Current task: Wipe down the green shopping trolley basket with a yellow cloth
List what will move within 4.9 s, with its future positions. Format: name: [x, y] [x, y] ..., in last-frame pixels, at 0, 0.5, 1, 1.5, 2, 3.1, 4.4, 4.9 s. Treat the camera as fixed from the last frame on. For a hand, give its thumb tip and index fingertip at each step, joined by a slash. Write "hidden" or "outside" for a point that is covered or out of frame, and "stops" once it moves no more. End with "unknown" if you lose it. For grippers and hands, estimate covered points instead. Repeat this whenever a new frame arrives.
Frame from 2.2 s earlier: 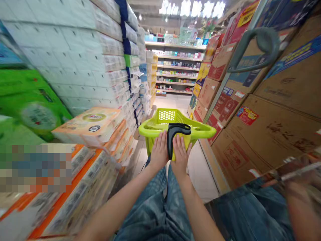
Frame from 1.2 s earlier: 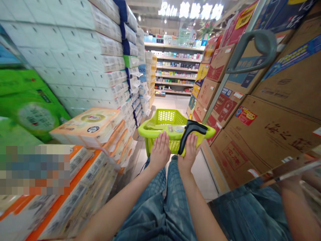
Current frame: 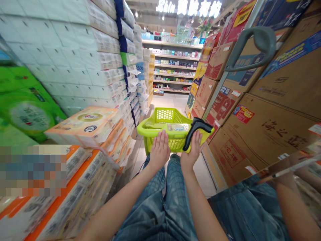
yellow cloth with dark edging: [198, 132] [205, 134] [201, 132] [190, 136] [179, 137] [174, 137] [198, 135] [183, 136]
right hand: [187, 147]/[195, 132] [195, 146]/[205, 133] [193, 146]/[200, 132] [185, 149]/[186, 136] [177, 151]/[174, 139] [173, 151]/[169, 139] [190, 148]/[195, 135] [180, 151]/[180, 137]

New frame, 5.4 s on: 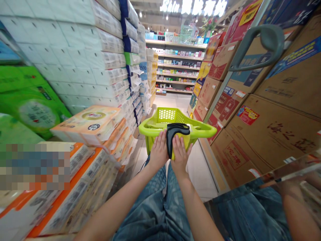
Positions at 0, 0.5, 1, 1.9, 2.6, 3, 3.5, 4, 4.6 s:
yellow cloth with dark edging: [179, 137] [182, 136] [201, 134] [198, 132] [184, 135] [184, 141] [196, 141] [199, 140] [186, 143]
green shopping trolley basket: [170, 127] [170, 127] [170, 127] [167, 128] [162, 128] stops
left hand: [167, 148]/[168, 133] [168, 147]/[168, 134] [170, 146]/[169, 133] [162, 145]/[164, 133] [174, 147]/[176, 132] [168, 147]/[170, 132] stops
right hand: [174, 151]/[172, 138] [175, 149]/[178, 137] [190, 147]/[199, 135] [195, 138]/[193, 130] [183, 141]/[181, 129] [182, 154]/[179, 143] [185, 151]/[194, 140] [191, 150]/[198, 138] [177, 157]/[181, 143]

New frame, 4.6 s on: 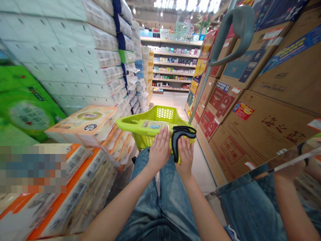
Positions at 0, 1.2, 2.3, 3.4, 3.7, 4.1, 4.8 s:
yellow cloth with dark edging: [184, 139] [196, 134] [180, 140] [195, 135] [185, 137] [195, 136] [196, 134]
right hand: [176, 153]/[179, 140] [190, 142]/[197, 131] [175, 154]/[175, 141] [186, 146]/[194, 132] [177, 150]/[179, 137] [188, 144]/[200, 132] [187, 143]/[197, 131]

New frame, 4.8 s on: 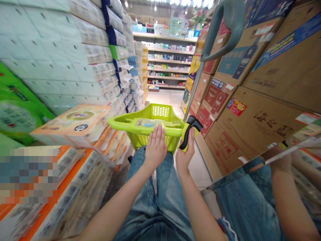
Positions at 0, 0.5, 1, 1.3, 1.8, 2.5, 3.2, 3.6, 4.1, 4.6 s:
yellow cloth with dark edging: [190, 132] [190, 132] [174, 134] [191, 131] [174, 134] [188, 131] [190, 131] [183, 132] [178, 132] [186, 130]
right hand: [181, 141]/[191, 129] [182, 143]/[188, 130] [166, 148]/[168, 133] [184, 141]/[190, 129] [166, 149]/[168, 133] [178, 142]/[185, 128] [181, 140]/[188, 128] [176, 145]/[177, 132] [170, 146]/[171, 132] [182, 140]/[185, 128]

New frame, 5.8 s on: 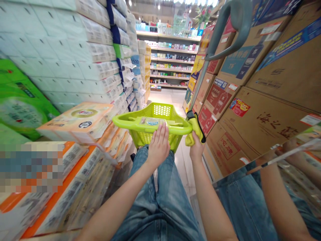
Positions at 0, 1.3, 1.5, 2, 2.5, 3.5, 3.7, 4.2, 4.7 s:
yellow cloth with dark edging: [195, 127] [180, 132] [178, 134] [191, 131] [194, 130] [193, 131] [185, 132] [192, 131] [187, 133]
right hand: [192, 132]/[197, 124] [170, 145]/[175, 131] [172, 147]/[173, 134] [184, 140]/[193, 128] [188, 140]/[195, 128] [190, 137]/[198, 127] [174, 144]/[179, 131] [190, 138]/[197, 127] [180, 145]/[181, 132]

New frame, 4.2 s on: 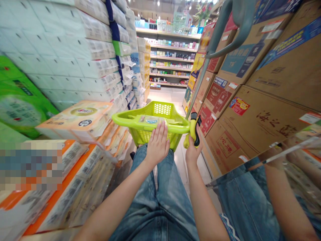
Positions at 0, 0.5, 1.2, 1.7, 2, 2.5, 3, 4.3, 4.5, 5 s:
yellow cloth with dark edging: [193, 129] [188, 131] [194, 129] [179, 132] [193, 127] [187, 129] [179, 130] [178, 131] [191, 129] [179, 131]
right hand: [191, 136]/[198, 125] [181, 143]/[183, 130] [188, 139]/[193, 126] [171, 148]/[171, 132] [189, 135]/[194, 122] [181, 142]/[181, 128] [170, 144]/[170, 128] [171, 147]/[169, 130] [184, 142]/[187, 126] [172, 147]/[171, 131]

